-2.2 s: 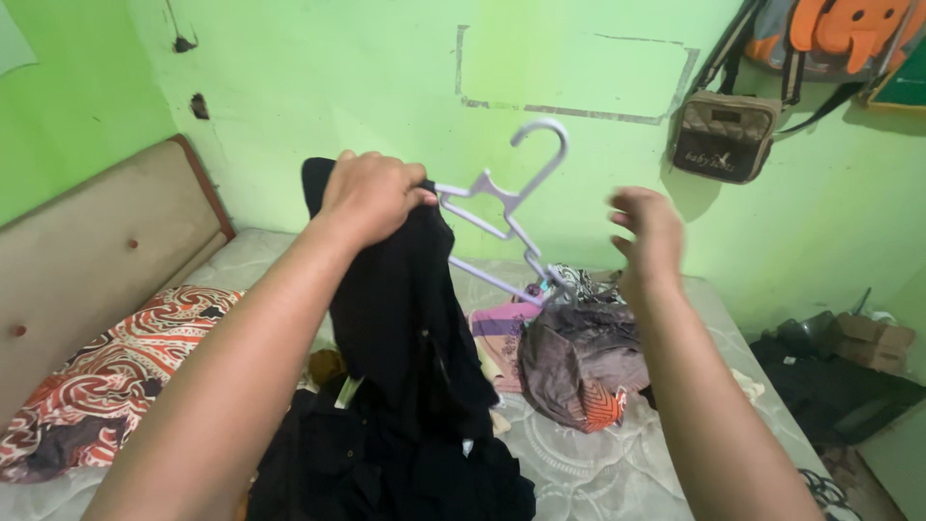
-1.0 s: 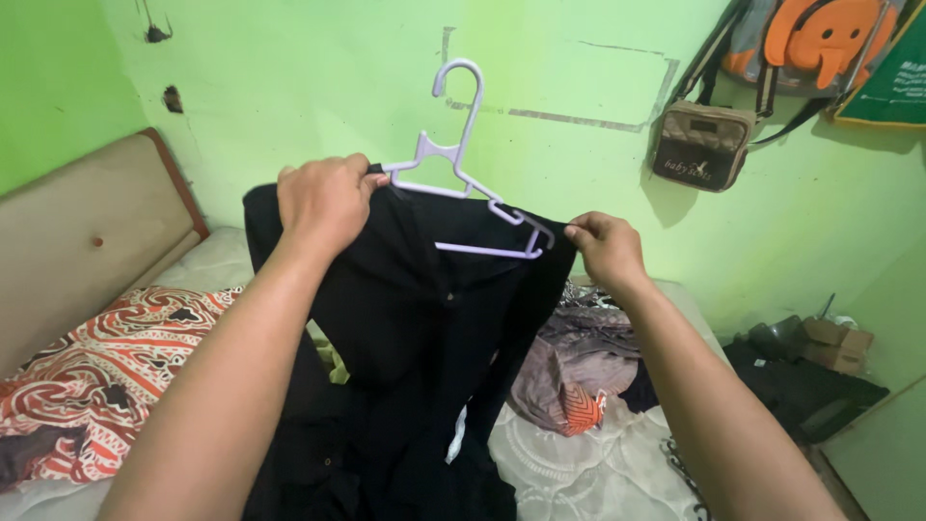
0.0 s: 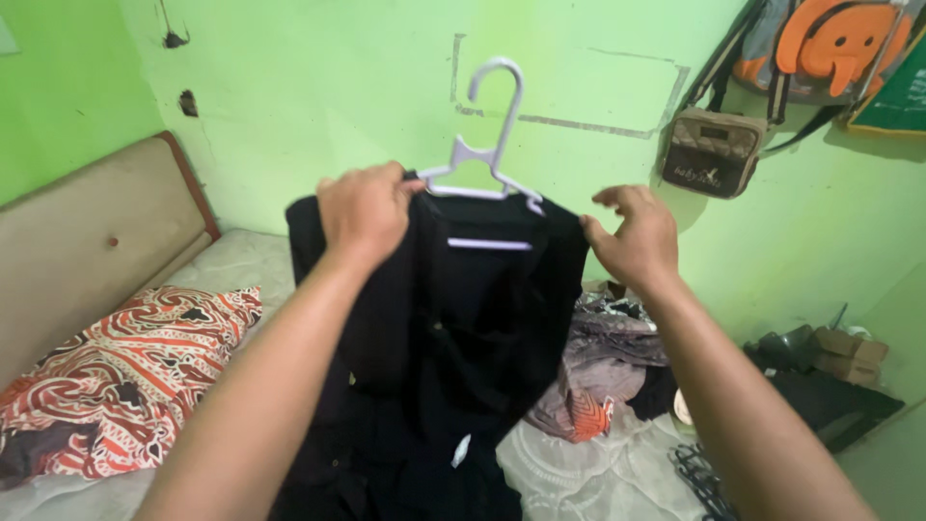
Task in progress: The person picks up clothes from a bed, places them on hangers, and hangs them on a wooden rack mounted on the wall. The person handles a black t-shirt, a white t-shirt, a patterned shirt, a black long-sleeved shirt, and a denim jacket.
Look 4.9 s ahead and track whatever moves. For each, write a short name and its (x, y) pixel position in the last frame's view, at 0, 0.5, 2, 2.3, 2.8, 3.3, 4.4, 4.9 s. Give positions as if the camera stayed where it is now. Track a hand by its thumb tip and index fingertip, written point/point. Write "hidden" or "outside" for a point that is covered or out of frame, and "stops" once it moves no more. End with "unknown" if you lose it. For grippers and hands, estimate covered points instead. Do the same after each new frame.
lavender plastic hanger: (477, 174) (484, 174) hidden outside outside outside hidden hidden
long black zip-neck garment: (434, 340) (433, 344) (518, 201) (429, 156) (128, 113) (76, 363) hidden hidden
left hand: (421, 179)/(398, 194) (424, 177)/(396, 194) (398, 241)/(389, 229) (324, 231)/(311, 219) (121, 331)/(90, 319) outside unknown
right hand: (584, 223)/(595, 205) (554, 219)/(563, 208) outside outside outside outside unknown

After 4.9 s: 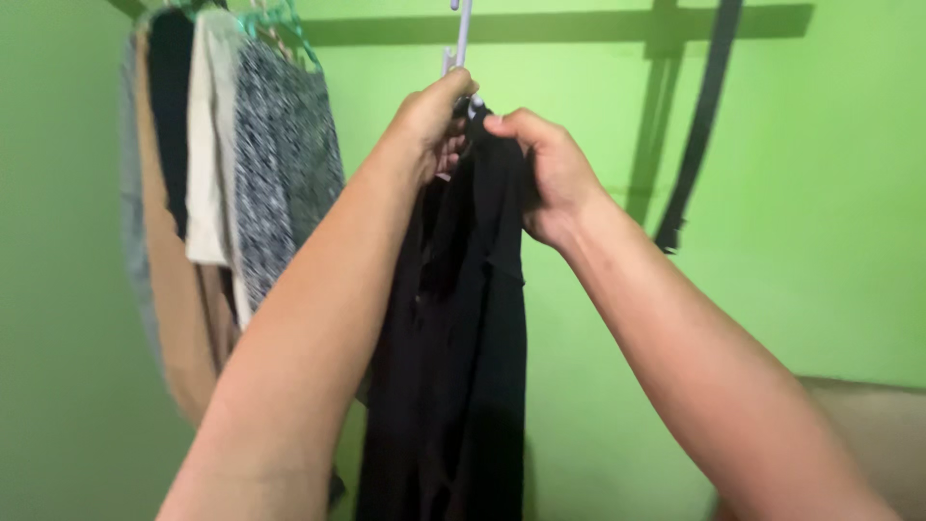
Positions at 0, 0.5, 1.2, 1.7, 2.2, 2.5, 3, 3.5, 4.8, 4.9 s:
lavender plastic hanger: (460, 65) outside outside outside outside outside outside outside outside outside
long black zip-neck garment: (456, 333) (397, 221) (384, 175) (371, 149) (367, 143) (369, 146) (349, 150) (366, 192) (344, 175) (350, 180)
navy and white patterned garment: (282, 174) (282, 174) (282, 174) (282, 174) (282, 174) (282, 174) (282, 174) (282, 174) (292, 120) (295, 127)
teal clip hanger: (278, 29) (278, 29) (278, 29) (278, 29) (278, 29) (278, 29) (278, 29) (278, 29) (302, 4) (306, 5)
left hand: (471, 84)/(469, 108) outside/(422, 23) outside outside outside outside outside (360, 12)/(351, 12) (300, 17)/(298, 7) (292, 11)/(291, 5)
right hand: (495, 124)/(462, 135) (415, 4)/(395, 25) outside outside outside outside outside (368, 55)/(359, 45) (336, 14)/outside (350, 17)/outside

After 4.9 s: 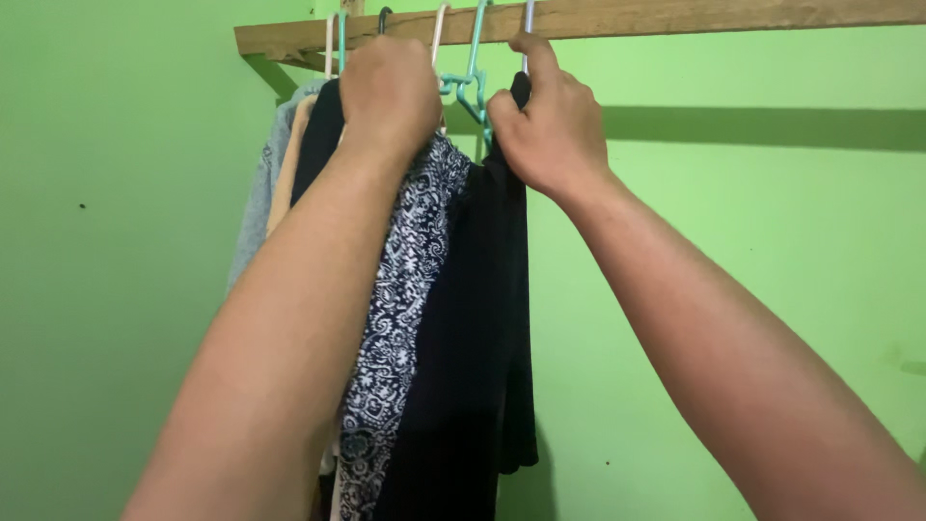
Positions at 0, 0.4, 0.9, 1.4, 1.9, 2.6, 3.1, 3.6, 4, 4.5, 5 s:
lavender plastic hanger: (528, 32) (516, 35) (513, 40) (514, 51) (540, 74) hidden hidden hidden hidden hidden hidden
long black zip-neck garment: (470, 340) (469, 343) (502, 321) (508, 323) (527, 343) hidden hidden hidden hidden hidden hidden
navy and white patterned garment: (405, 297) (394, 306) (440, 291) (448, 319) (458, 336) hidden hidden hidden hidden hidden hidden
teal clip hanger: (472, 84) (442, 88) (448, 22) (484, 24) hidden hidden hidden hidden hidden hidden hidden
left hand: (412, 83)/(410, 75) (417, 83)/(409, 82) (447, 77)/(448, 78) (478, 64)/(477, 67) (522, 85)/(512, 56) (758, 280)/(738, 219) unknown
right hand: (505, 93)/(521, 38) (493, 101)/(500, 75) (524, 89)/(529, 54) (546, 63)/(550, 42) (568, 92)/(581, 65) (823, 366)/(924, 284) unknown

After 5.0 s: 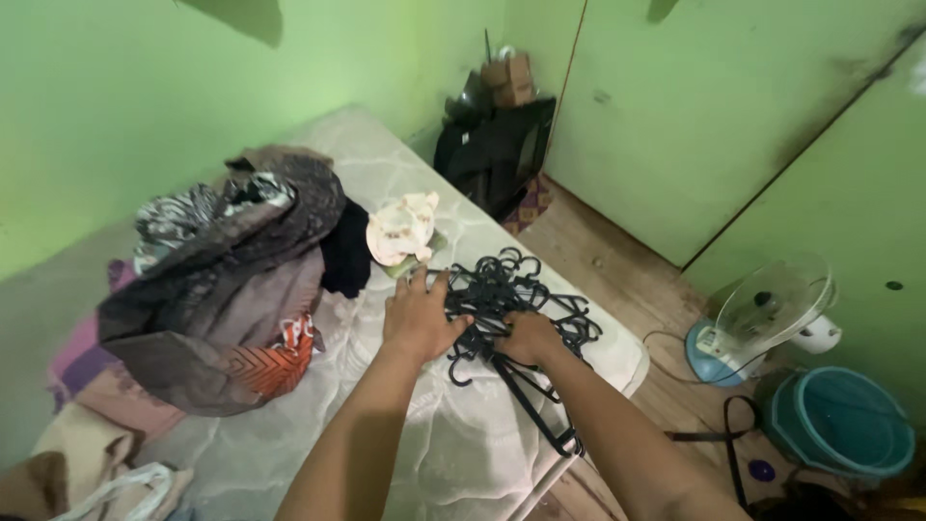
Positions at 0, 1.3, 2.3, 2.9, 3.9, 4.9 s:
black plastic hanger: (518, 369) (281, 297) (151, 400) (115, 459) outside hidden
left hand: (469, 321)/(444, 270) (224, 288)/(216, 300) (117, 493)/(78, 470) outside outside outside
right hand: (495, 345)/(508, 318) (322, 282)/(324, 266) (123, 382)/(130, 400) (90, 451)/(96, 472) outside unknown

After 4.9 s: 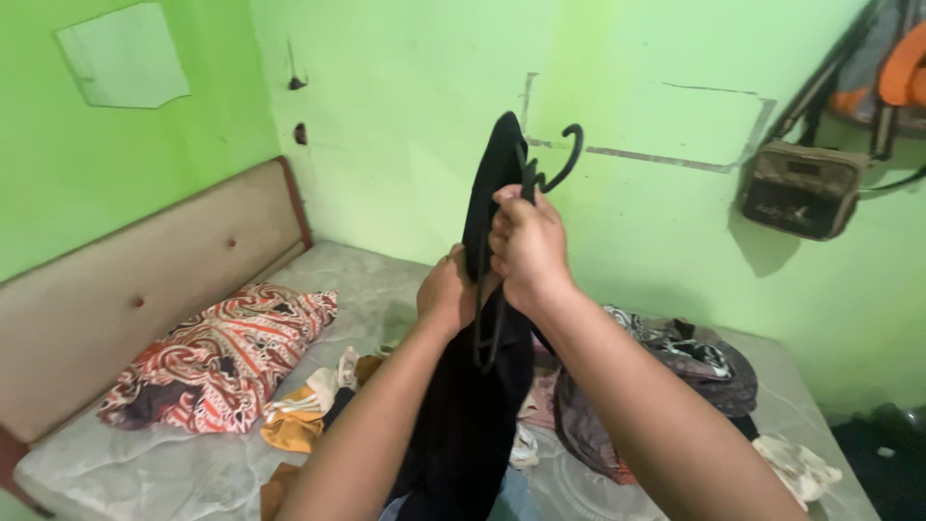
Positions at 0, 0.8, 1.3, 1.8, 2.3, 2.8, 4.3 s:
black plastic hanger: (514, 224) (586, 257) (558, 232) (494, 125) (501, 113) (514, 115) (499, 113)
black long-sleeved blouse: (470, 384) (482, 424) (484, 429) (422, 370) (419, 378) (429, 399) (418, 389)
left hand: (492, 268)/(469, 258) (476, 295)/(469, 283) (485, 264)/(471, 262) (391, 144)/(369, 128) (300, 110)/(288, 117) (396, 137)/(367, 155) (384, 131)/(355, 135)
right hand: (504, 200)/(506, 201) (613, 223)/(607, 231) (561, 193)/(546, 199) (569, 162)/(588, 165) (586, 137)/(616, 154) (598, 157)/(615, 173) (589, 162)/(605, 180)

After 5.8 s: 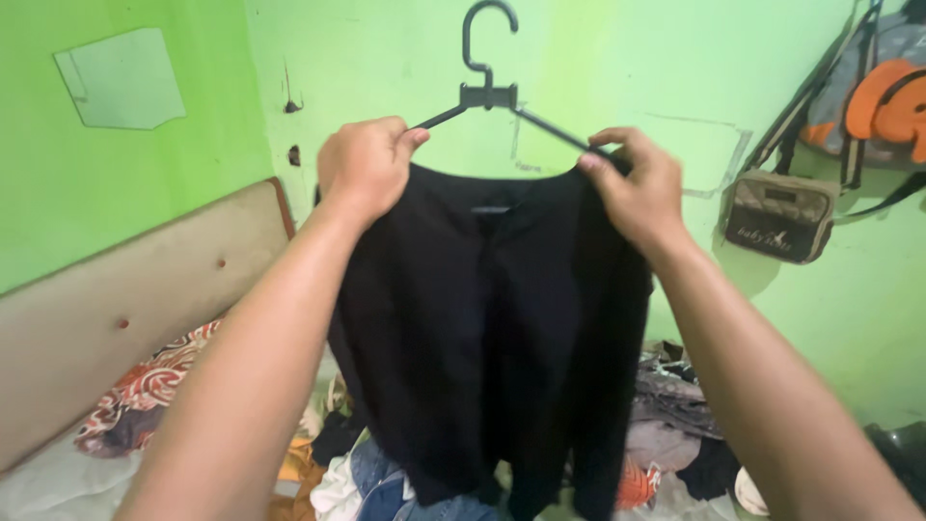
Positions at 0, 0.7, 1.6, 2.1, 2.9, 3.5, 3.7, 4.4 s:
black plastic hanger: (489, 116) (409, 20) (370, 45) (179, 37) outside hidden hidden hidden
black long-sleeved blouse: (489, 333) (413, 278) (384, 312) (272, 308) outside outside hidden hidden
left hand: (425, 132)/(403, 153) (336, 32)/(309, 64) (291, 54)/(262, 84) (76, 57)/(45, 82) outside unknown
right hand: (582, 160)/(596, 140) (616, 269)/(626, 265) (480, 109)/(502, 106) (330, 85)/(353, 95) outside unknown

